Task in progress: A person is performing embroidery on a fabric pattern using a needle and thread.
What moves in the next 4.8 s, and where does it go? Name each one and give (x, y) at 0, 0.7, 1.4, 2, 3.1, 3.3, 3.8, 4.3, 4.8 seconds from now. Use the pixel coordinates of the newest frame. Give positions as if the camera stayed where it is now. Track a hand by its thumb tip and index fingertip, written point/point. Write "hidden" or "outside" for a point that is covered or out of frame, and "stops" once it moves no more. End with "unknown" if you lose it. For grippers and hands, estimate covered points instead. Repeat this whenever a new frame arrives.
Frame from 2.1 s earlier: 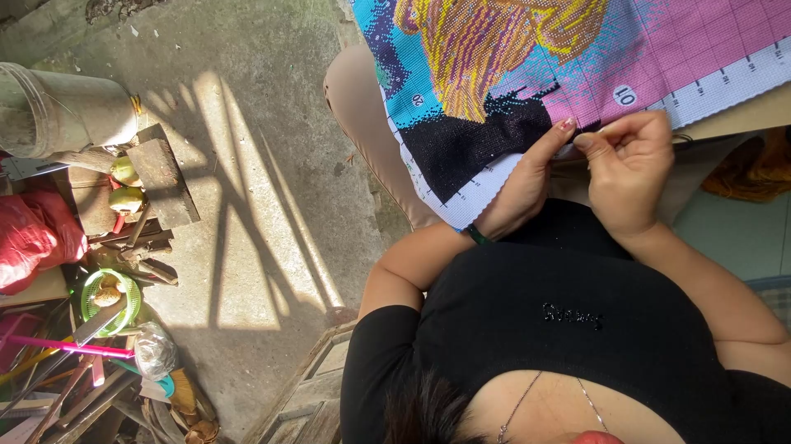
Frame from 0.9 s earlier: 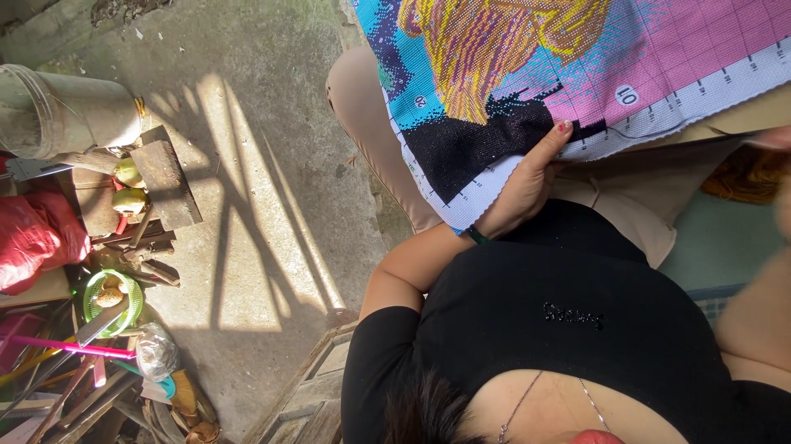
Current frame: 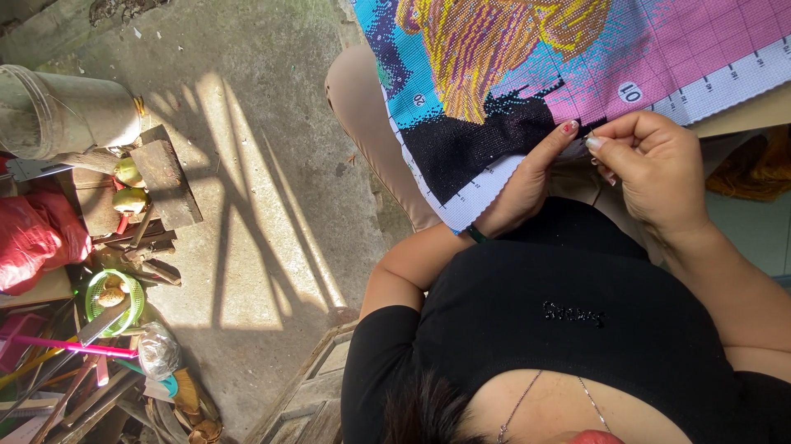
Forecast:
needle with black thread: (587, 133) (586, 129) (586, 127) (580, 121) (672, 116) (646, 128) (636, 124) (609, 121) (611, 108)
left hand: (566, 132)/(592, 134) (564, 125)/(587, 132) (566, 126)/(592, 130) (562, 138)/(583, 125) (555, 136)/(570, 125) stops
right hand: (596, 144)/(594, 140) (591, 136)/(593, 136) (587, 134)/(593, 136) (577, 121)/(581, 103) (707, 117)/(700, 102) (692, 110)/(711, 51) (682, 90)/(712, 33) (616, 133)/(619, 93) (609, 108)/(619, 110)

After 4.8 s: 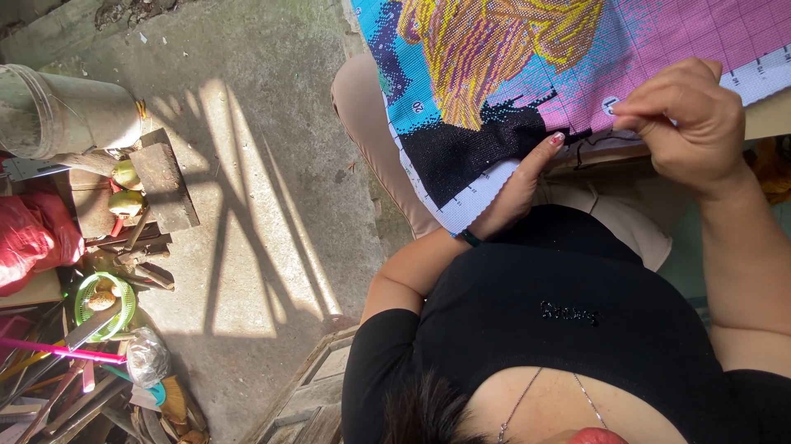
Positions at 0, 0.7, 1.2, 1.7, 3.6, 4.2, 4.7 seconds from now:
needle with black thread: (611, 120) (588, 119) (570, 118) hidden (678, 135) (586, 148) (588, 149)
left hand: (554, 143)/(574, 137) (557, 142)/(577, 136) (559, 143)/(571, 132) (558, 141)/(581, 140) (566, 147)/(578, 137) (561, 143)/(587, 158) (565, 145)/(592, 154)
right hand: (609, 119)/(618, 121) (603, 103)/(599, 94) (558, 96)/(533, 84) (549, 142)/(530, 136) (790, 149)/(759, 136) (587, 163)/(588, 155) (592, 159)/(593, 154)

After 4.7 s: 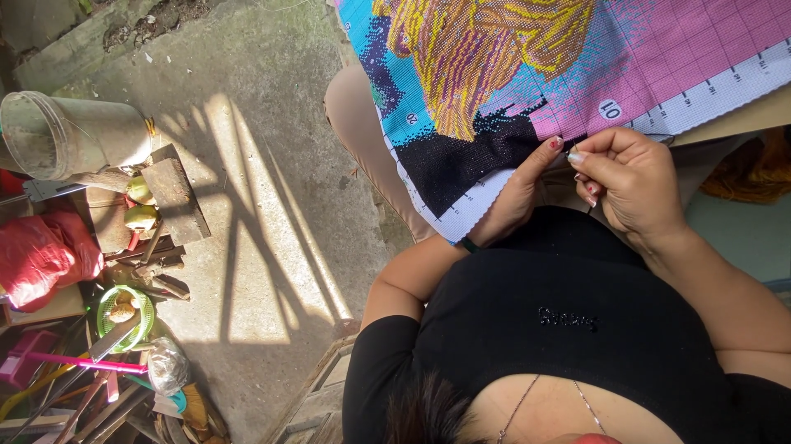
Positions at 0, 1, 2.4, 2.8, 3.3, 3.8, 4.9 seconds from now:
left hand: (552, 145)/(580, 152) (553, 137)/(578, 144) (558, 142)/(570, 129) (554, 138)/(580, 143) stops
right hand: (579, 159)/(578, 154) (571, 151)/(577, 152) (772, 144)/(749, 147) (584, 161)/(580, 148) (583, 156)/(580, 150) (578, 156)/(577, 151) (576, 154)/(575, 151)

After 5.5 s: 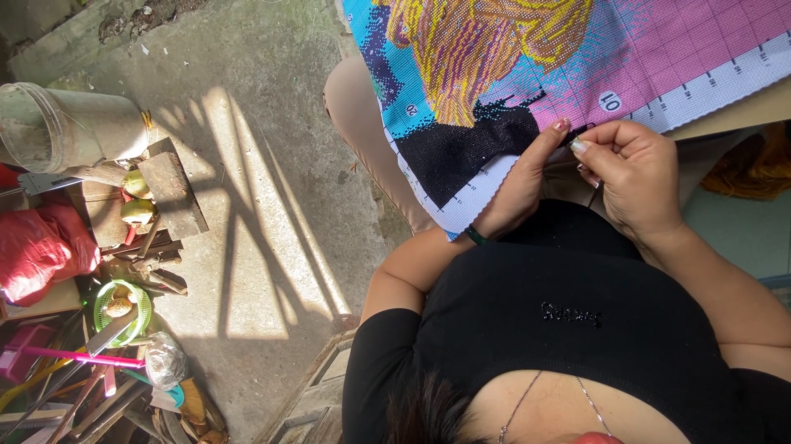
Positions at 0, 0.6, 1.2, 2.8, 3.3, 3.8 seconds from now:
needle with black thread: (575, 138) (575, 136) (575, 134) (642, 136) (577, 149) (589, 141)
left hand: (557, 127)/(583, 137) (556, 128)/(579, 127) (557, 127)/(578, 126) (562, 139)/(566, 124) (558, 134)/(582, 142) (563, 139)/(584, 143)
right hand: (580, 147)/(579, 145) (578, 145)/(581, 142) (578, 139)/(582, 142) (771, 121)/(766, 112) (598, 150)/(595, 139) (593, 155)/(592, 145)

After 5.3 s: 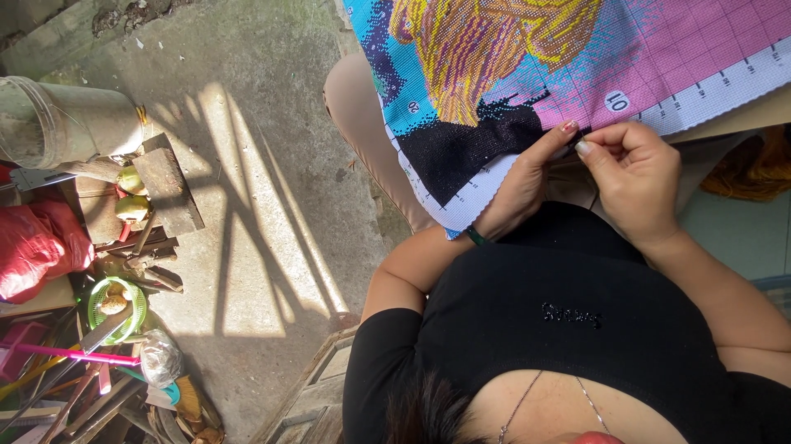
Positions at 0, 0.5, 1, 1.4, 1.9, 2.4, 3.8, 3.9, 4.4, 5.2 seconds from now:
needle with black thread: (581, 138) (577, 139) (577, 137) (575, 128) hidden hidden (589, 136) (589, 136) (587, 134) (585, 121)
left hand: (565, 130)/(587, 131) (563, 130)/(581, 131) (564, 130)/(582, 133) (558, 128)/(583, 127) (560, 133)/(570, 119) (560, 130)/(576, 121) (571, 136)/(593, 144) (572, 136)/(596, 146) (567, 130)/(592, 132) (561, 133)/(586, 129)
right hand: (584, 148)/(587, 143) (582, 145)/(587, 145) (582, 140)/(587, 143) (578, 123)/(595, 94) unknown

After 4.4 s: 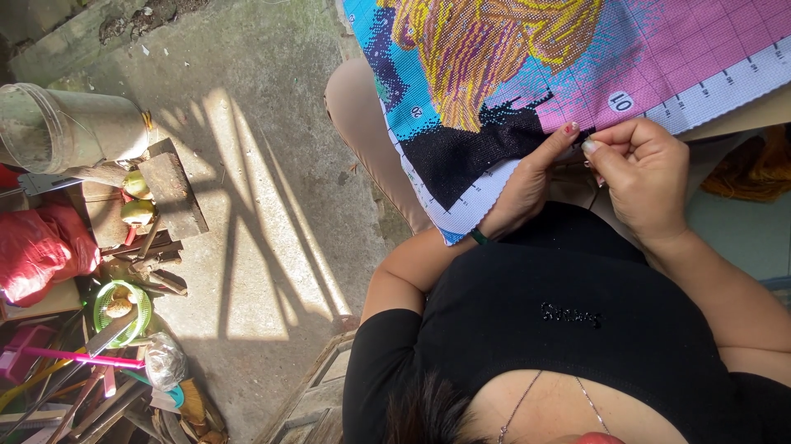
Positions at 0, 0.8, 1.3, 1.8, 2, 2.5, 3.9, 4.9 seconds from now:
needle with black thread: (587, 137) (585, 124) (607, 130) (629, 135) (638, 138) (590, 135) (587, 134) (585, 126)
left hand: (567, 133)/(592, 135) (562, 136)/(587, 131) (571, 133)/(577, 122) (565, 128)/(569, 121) (559, 136)/(580, 126) (566, 136)/(587, 136) (567, 134)/(589, 132) (566, 131)/(589, 128)
right hand: (591, 146)/(593, 144) (585, 121)/(590, 101) unknown

